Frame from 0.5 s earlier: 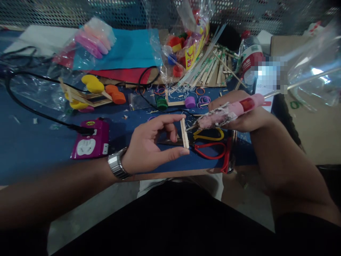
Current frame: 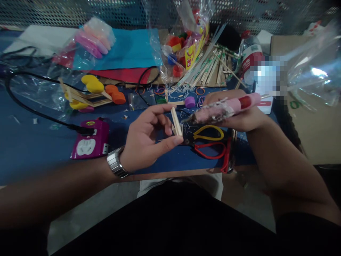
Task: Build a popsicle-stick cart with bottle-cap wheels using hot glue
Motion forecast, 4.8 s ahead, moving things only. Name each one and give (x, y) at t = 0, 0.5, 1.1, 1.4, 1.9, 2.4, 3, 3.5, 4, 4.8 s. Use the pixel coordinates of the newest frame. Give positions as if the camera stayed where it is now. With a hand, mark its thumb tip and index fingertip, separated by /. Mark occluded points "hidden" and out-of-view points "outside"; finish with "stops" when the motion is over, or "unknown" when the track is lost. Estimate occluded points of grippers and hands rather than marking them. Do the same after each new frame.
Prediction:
pink hot glue gun: (226, 109) (198, 117) (190, 126) (190, 126) (190, 128) (193, 123) (210, 106) (215, 101) (214, 99) (216, 90)
panel of glued wooden sticks: (176, 122) (152, 97) (152, 102) (153, 101) (151, 98) (147, 101) (179, 126) (182, 131) (183, 136) (182, 135)
short wooden stick: hidden (184, 132) (184, 132) (184, 132) (184, 132) (184, 132) (190, 123) (191, 121) (192, 121) (189, 113)
left hand: (185, 143)/(179, 108) (152, 109)/(153, 89) (153, 111)/(154, 93) (154, 112)/(155, 91) (151, 112)/(152, 89) (152, 118)/(149, 90) (182, 146)/(183, 115) (183, 149)/(185, 119) (185, 157)/(188, 124) (184, 160)/(187, 121)
right hand: (207, 124)/(202, 119) (189, 125)/(190, 118) (187, 133)/(186, 125) (188, 134)/(187, 126) (188, 133)/(189, 128) (192, 130)/(192, 125) (196, 120)/(195, 114) (193, 122)/(197, 116) (195, 123)/(196, 115) (194, 105)/(194, 105)

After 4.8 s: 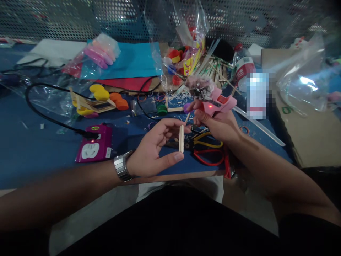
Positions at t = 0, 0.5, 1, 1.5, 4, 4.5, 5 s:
pink hot glue gun: (212, 98) (207, 107) (206, 98) (195, 113) (221, 122) (222, 121) (222, 119)
panel of glued wooden sticks: (182, 139) (180, 134) (189, 154) (190, 157) (181, 128) (182, 129) (184, 129)
short wooden stick: (188, 118) (191, 127) (194, 134) (194, 137) (186, 128) stops
left hand: (183, 162)/(186, 126) (183, 154)/(180, 122) (190, 173)/(195, 143) (190, 171)/(193, 147) (187, 149)/(180, 118) stops
right hand: (192, 111)/(192, 111) (178, 131)/(188, 117) (188, 116)/(193, 114) (191, 135)/(192, 131) (184, 145)/(180, 116) unknown

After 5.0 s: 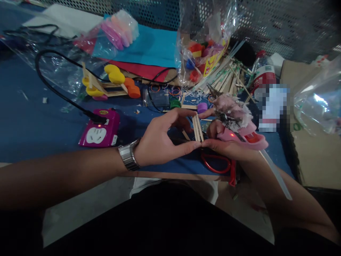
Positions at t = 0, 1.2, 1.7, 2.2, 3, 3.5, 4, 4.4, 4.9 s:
pink hot glue gun: (239, 125) (236, 126) (235, 128) (234, 130) (230, 129) (238, 116) (234, 118) (233, 117) (227, 123)
panel of glued wooden sticks: (198, 129) (196, 129) (196, 130) (197, 131) (196, 131) (198, 137) (199, 142) (199, 142) (197, 137)
short wooden stick: (200, 128) (199, 129) (199, 129) (199, 130) (198, 131) (201, 137) (202, 143) (201, 143) (199, 137)
left hand: (201, 148)/(198, 117) (199, 149)/(202, 116) (201, 148)/(199, 116) (201, 146)/(199, 118) (202, 148)/(198, 121) (196, 152)/(202, 126) (198, 155)/(202, 130) (201, 157)/(202, 129) (199, 151)/(199, 124)

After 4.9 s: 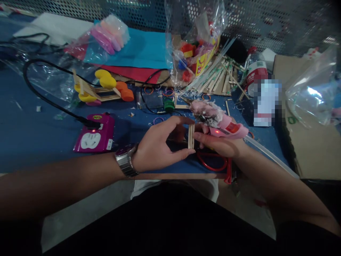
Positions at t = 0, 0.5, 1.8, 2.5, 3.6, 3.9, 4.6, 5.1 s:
pink hot glue gun: (220, 121) (217, 120) (220, 121) (224, 116) (221, 119) (222, 120) (221, 117) (233, 94)
panel of glued wooden sticks: (191, 137) (192, 137) (189, 132) (196, 144) (195, 143) (195, 143) (191, 139) (195, 155)
short wooden stick: (193, 137) (194, 137) (191, 132) (199, 144) (197, 143) (197, 144) (194, 139) hidden
left hand: (194, 150)/(192, 124) (192, 149)/(194, 125) (196, 152)/(190, 121) (197, 169)/(206, 128) (198, 166)/(206, 128) (199, 168)/(206, 130) (197, 163)/(199, 125) (196, 172)/(203, 142)
right hand: (188, 136)/(201, 136) (186, 136)/(202, 137) (190, 142)/(198, 134) (199, 133)/(210, 133) (192, 148)/(205, 141) (192, 148)/(201, 142) (199, 147)/(205, 134) (208, 121)/(212, 99)

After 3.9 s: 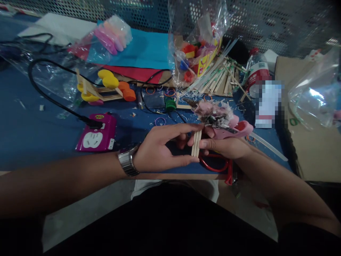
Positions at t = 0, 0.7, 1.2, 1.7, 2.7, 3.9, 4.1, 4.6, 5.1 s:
pink hot glue gun: (224, 120) (223, 118) (235, 94) (249, 83) (227, 89) (220, 111) (220, 111) (221, 108) (218, 109)
panel of glued wooden sticks: (197, 144) (193, 140) (196, 155) (191, 135) (187, 129) (191, 136) (193, 135) stops
left hand: (200, 168)/(208, 131) (198, 163)/(201, 125) (198, 172)/(205, 142) (193, 150)/(199, 121) (194, 146)/(190, 115) (194, 149)/(196, 123) (193, 149)/(198, 118) (187, 140)/(196, 127) (188, 141)/(198, 142)
right hand: (194, 148)/(202, 142) (201, 147)/(207, 134) (210, 122)/(214, 100) (220, 106)/(226, 91) (207, 107)/(210, 101) (190, 137)/(200, 125) (188, 137)/(197, 128) (192, 136)/(201, 124) (191, 136)/(199, 126)

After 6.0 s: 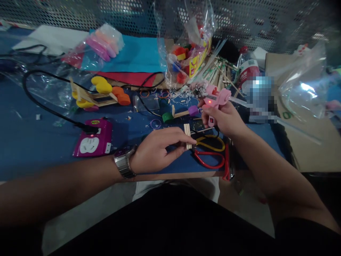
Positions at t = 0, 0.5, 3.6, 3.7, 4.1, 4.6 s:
pink hot glue gun: (214, 96) (216, 97) (217, 97) (215, 100) (226, 107) hidden
panel of glued wooden sticks: (188, 136) (171, 103) (167, 103) (167, 103) (174, 109) (177, 111)
stick axle with green and purple bottle-cap wheels: (181, 114) (181, 116) (188, 149) stops
left hand: (186, 145)/(196, 144) (179, 131)/(182, 106) (174, 129)/(174, 102) (174, 128)/(175, 102) (179, 130)/(183, 109) (181, 134)/(185, 112)
right hand: (198, 105)/(200, 110) (200, 101)/(201, 105) (199, 112)/(208, 101) (198, 115)/(208, 103) (202, 115)/(216, 100) unknown

